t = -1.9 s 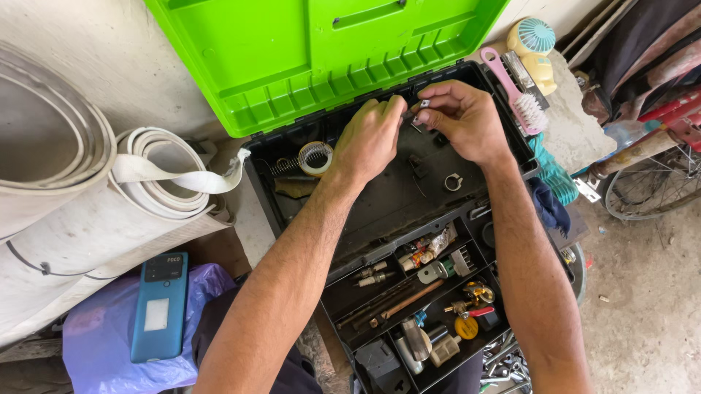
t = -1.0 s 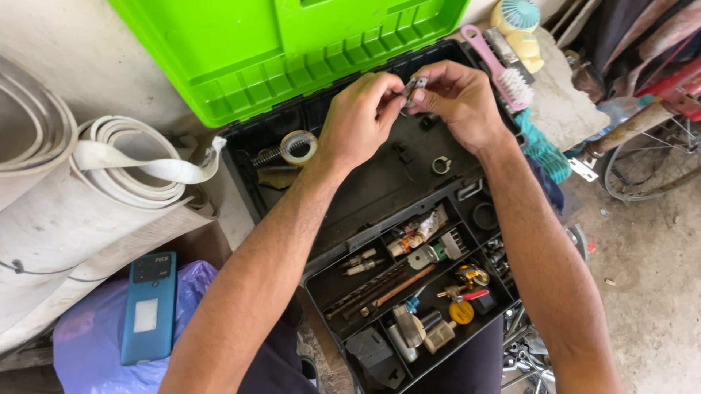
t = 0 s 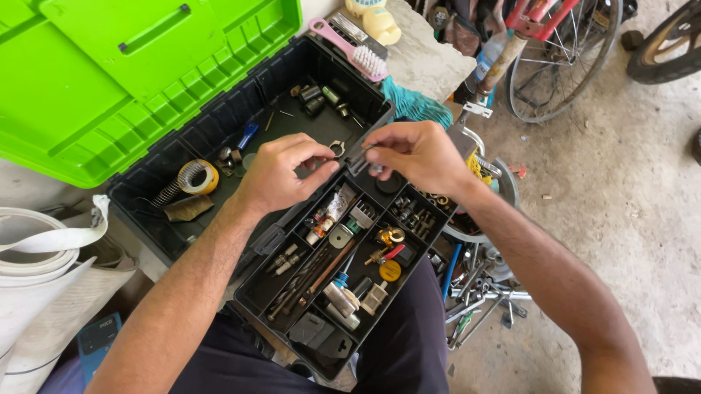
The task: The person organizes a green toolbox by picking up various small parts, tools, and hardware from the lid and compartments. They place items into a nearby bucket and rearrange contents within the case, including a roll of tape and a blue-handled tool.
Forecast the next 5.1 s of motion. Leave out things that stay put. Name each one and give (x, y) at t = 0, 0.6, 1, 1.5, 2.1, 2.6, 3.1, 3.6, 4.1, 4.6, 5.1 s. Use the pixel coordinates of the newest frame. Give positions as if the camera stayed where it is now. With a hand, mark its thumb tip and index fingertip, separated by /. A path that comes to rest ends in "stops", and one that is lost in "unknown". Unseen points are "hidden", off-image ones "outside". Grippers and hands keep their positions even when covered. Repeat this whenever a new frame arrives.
small metal clip: (368, 153) (371, 221) (303, 240) (242, 284) (239, 289) (236, 293) (242, 293) (248, 293) stops
yellow tape roll: (198, 177) (198, 177) (198, 177) (198, 177) (198, 177) (198, 177) (198, 177) (198, 177) (185, 174) (198, 171) (210, 166)
metal coil spring: (168, 194) (168, 194) (168, 194) (168, 194) hidden hidden hidden hidden (176, 172) hidden hidden
left hand: (334, 166)/(331, 157) (329, 175)/(316, 169) (317, 188)/(300, 177) (227, 215)/(214, 209) (183, 206)/(175, 209) (185, 208)/(177, 211) (191, 205)/(183, 208) (155, 185)/(153, 185) (153, 187)/(160, 171) (153, 182)/(162, 167) (159, 178)/(171, 166)
right hand: (372, 155)/(366, 149) (369, 221)/(369, 216) (301, 246)/(300, 239) (236, 289)/(230, 284) (224, 303)/(226, 293) (234, 295)/(222, 295) (233, 295)/(226, 292) (225, 298)/(226, 286) (193, 188)/(181, 175) (216, 184)/(214, 171) (235, 181)/(232, 172)

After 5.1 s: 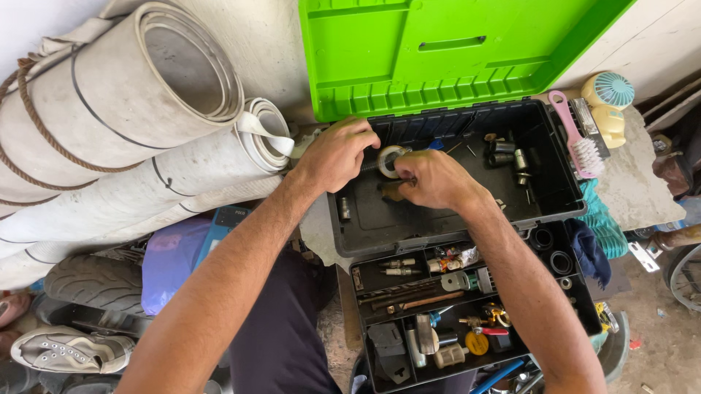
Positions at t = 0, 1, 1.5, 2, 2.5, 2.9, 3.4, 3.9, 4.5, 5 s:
brown sandpaper scrap: (391, 192) (395, 194) (518, 211) (693, 350) outside (636, 381) (605, 375) hidden hidden hidden
left hand: (361, 150)/(375, 147) (345, 159)/(344, 159) (453, 218)/(464, 196) (578, 327)/(592, 318) (575, 322)/(587, 314) (572, 330)/(584, 318) (586, 313)/(586, 301) (588, 304)/(586, 290) (426, 182)/(428, 169) (374, 199)/(390, 155)
right hand: (408, 187)/(412, 180) (408, 181)/(414, 174) (498, 186)/(506, 179) (645, 319)/(652, 314) (663, 368)/(669, 363) (613, 370)/(616, 367) (586, 359)/(587, 357) (628, 348)/(632, 341) (553, 269)/(556, 259) (440, 190)/(435, 174)

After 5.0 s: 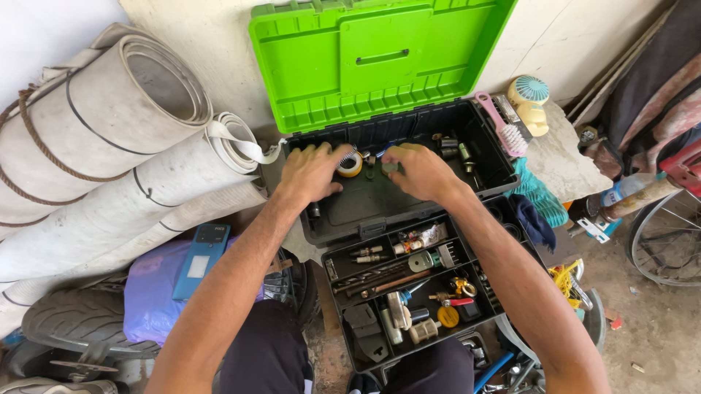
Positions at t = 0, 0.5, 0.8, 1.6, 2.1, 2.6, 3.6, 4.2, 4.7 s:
yellow tape roll: (348, 164) (343, 174) (347, 162) (341, 165) (334, 162) (328, 159) stops
small metal nut: hidden hidden (371, 153) (404, 154) (504, 230) (523, 255) hidden hidden hidden
left hand: (338, 191)/(347, 151) (327, 182)/(336, 171) (335, 175)/(334, 165) (322, 173)/(331, 164) (369, 187)/(366, 178) (427, 218)/(425, 208) (344, 172)/(349, 162) (336, 172)/(346, 164) (331, 177)/(338, 173)
right hand: (392, 173)/(386, 160) (373, 167)/(360, 149) (373, 166)/(363, 148) (408, 160)/(403, 148) (510, 232)/(503, 222) (531, 258)/(522, 248) (405, 179)/(401, 174) (373, 159)/(359, 144) (372, 152)/(364, 144)

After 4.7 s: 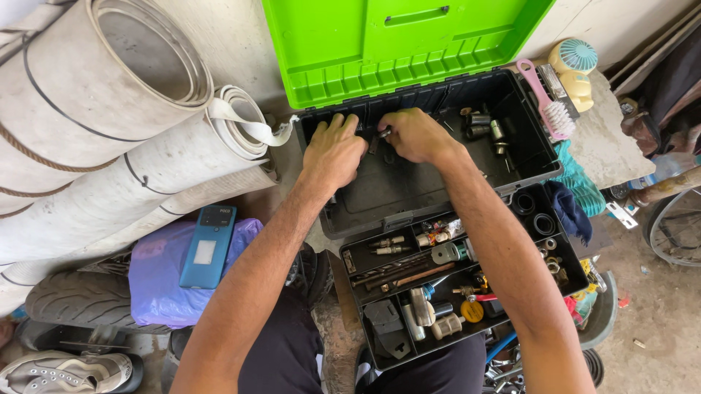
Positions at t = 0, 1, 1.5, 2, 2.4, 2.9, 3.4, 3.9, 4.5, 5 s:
blue-handled tool: (406, 125) (406, 125) (406, 125) (406, 125) (406, 125) (406, 125) hidden hidden (419, 125) (424, 113)
round olive metal cap: (408, 144) (408, 144) (408, 144) (408, 144) (408, 144) (408, 144) (419, 138) (431, 131) hidden hidden
shiny round metal fitting: (384, 131) (477, 182) (540, 251) (529, 258) hidden hidden hidden hidden hidden hidden
left hand: (345, 166)/(352, 161) (406, 174)/(405, 166) (510, 259)/(514, 254) (514, 251)/(516, 242) (454, 166)/(453, 159) (390, 141)/(398, 130) (388, 165)/(392, 148) (386, 164)/(394, 154) (413, 144)/(423, 114) (430, 112)/(430, 102)
right hand: (391, 137)/(382, 127) (493, 198)/(481, 187) (561, 271)/(552, 255) (547, 278)/(541, 260) (535, 242)/(529, 228) (451, 156)/(447, 144) (406, 151)/(405, 122) (425, 140)/(426, 127) (472, 138)/(489, 134) (453, 137)/(458, 126)

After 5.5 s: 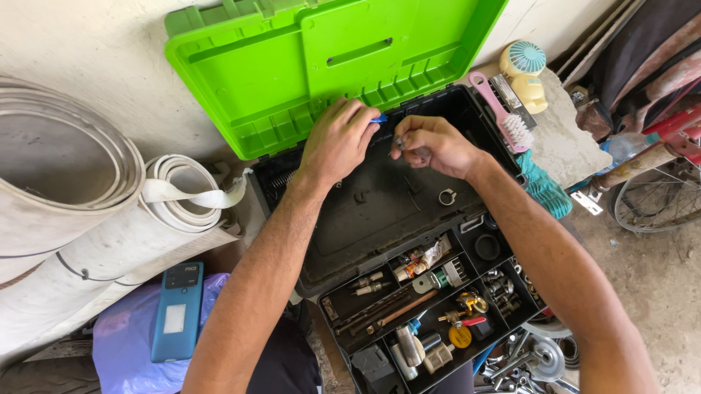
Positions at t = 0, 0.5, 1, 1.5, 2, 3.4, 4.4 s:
blue-handled tool: (378, 119) (378, 131) (385, 137) (393, 144) (413, 153) (511, 323) (512, 341)
left hand: (378, 128)/(374, 117) (378, 133)/(373, 128) (381, 134)/(377, 128) (404, 155)/(400, 150) (437, 178)/(432, 174) (553, 345)/(554, 334) (551, 346)/(559, 340)
right hand: (403, 144)/(397, 140) (374, 154)/(383, 148) (373, 150)/(386, 146) (472, 184)/(476, 180) (519, 295)/(522, 290) (530, 343)/(522, 339) (533, 355)/(538, 347)

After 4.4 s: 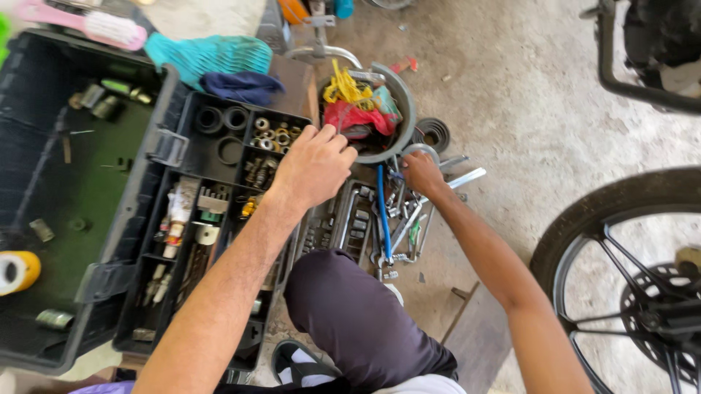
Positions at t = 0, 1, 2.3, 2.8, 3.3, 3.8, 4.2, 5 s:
bunch of metal sockets: (103, 100) (103, 100) hidden (106, 114) (108, 118) (89, 92) (107, 44) (387, 127)
left hand: (345, 173)/(343, 163) (123, 165)/(79, 115) (108, 166)/(107, 141) (118, 166)/(115, 148) (121, 167)/(114, 145) (112, 162)/(111, 143) (113, 148)/(105, 132) (279, 150)/(275, 142)
right hand: (404, 172)/(402, 162) (108, 100)/(80, 88) (115, 119)/(69, 96) (135, 130)/(93, 120) (132, 135)/(89, 128) (89, 113)/(70, 101) (97, 76)/(89, 63) (384, 146)/(378, 137)

